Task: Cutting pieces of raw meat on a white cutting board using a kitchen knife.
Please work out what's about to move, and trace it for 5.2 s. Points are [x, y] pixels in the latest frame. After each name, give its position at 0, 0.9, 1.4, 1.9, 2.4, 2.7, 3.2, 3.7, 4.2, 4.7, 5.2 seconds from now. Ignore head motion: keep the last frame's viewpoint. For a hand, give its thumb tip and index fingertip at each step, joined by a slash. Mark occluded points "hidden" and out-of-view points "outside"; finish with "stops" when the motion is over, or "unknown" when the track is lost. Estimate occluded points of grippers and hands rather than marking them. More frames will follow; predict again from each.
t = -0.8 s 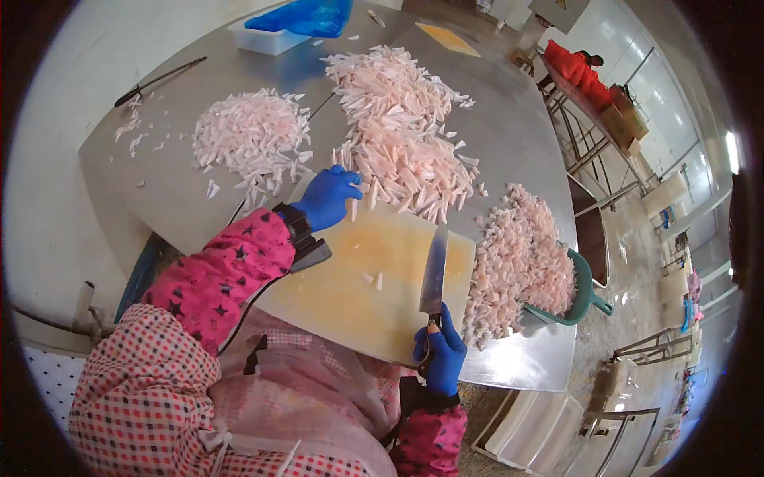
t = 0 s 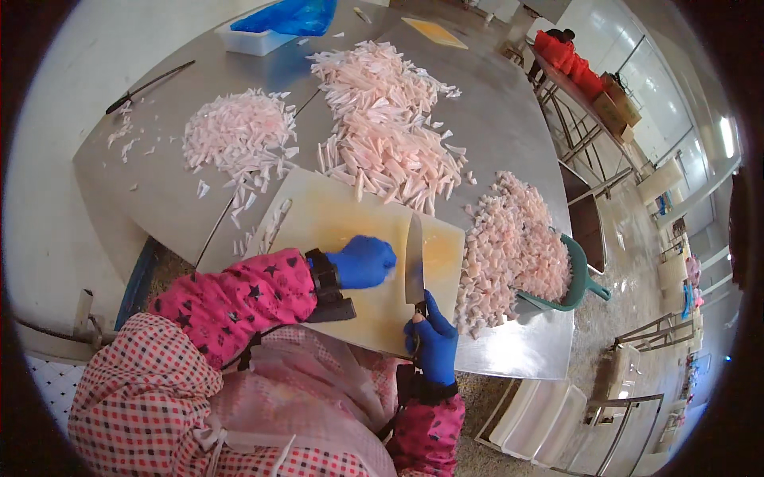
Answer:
kitchen knife: [415, 268] [389, 271] [386, 280] [418, 273] [424, 273] [424, 276] [423, 274] [422, 270] [423, 269] [418, 272] [388, 265]
small piece of raw meat: [393, 273] [393, 285] [382, 293] hidden hidden hidden hidden hidden hidden hidden hidden
handful of raw meat strips: hidden hidden hidden hidden hidden hidden [392, 172] [357, 229] [339, 218] [338, 229] [338, 229]
left hand: [385, 273]/[382, 271] [377, 293]/[380, 289] [375, 297]/[375, 293] [364, 302]/[376, 298] [284, 206]/[287, 205] [314, 182]/[323, 170] [398, 211]/[405, 202] [348, 242]/[374, 216] [359, 238]/[364, 235] [378, 274]/[378, 271] [373, 290]/[375, 288]
right hand: [417, 319]/[423, 296] [394, 340]/[402, 311] [389, 345]/[397, 316] [416, 328]/[425, 303] [419, 326]/[428, 303] [421, 328]/[430, 304] [420, 325]/[428, 304] [418, 326]/[427, 302] [418, 326]/[427, 301] [416, 326]/[424, 302] [389, 335]/[399, 308]

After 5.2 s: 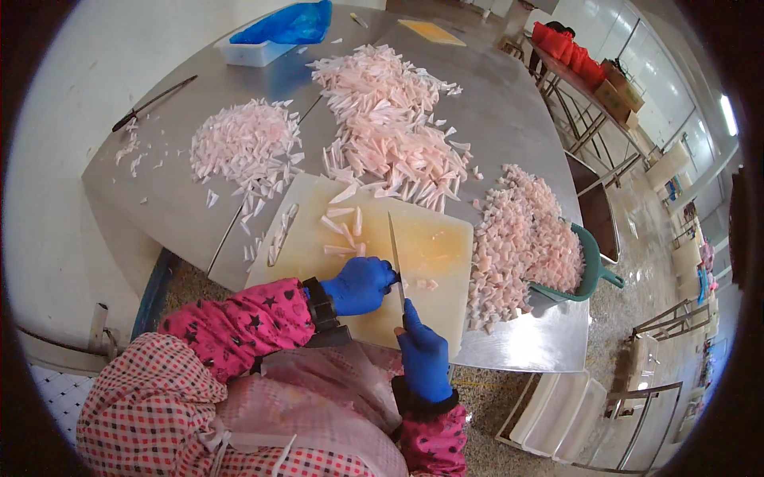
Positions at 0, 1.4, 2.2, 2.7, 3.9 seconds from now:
left hand: [384, 289]/[386, 287] [373, 275]/[369, 273] [386, 301]/[385, 299] [381, 314]/[390, 306] [374, 291]/[375, 288]

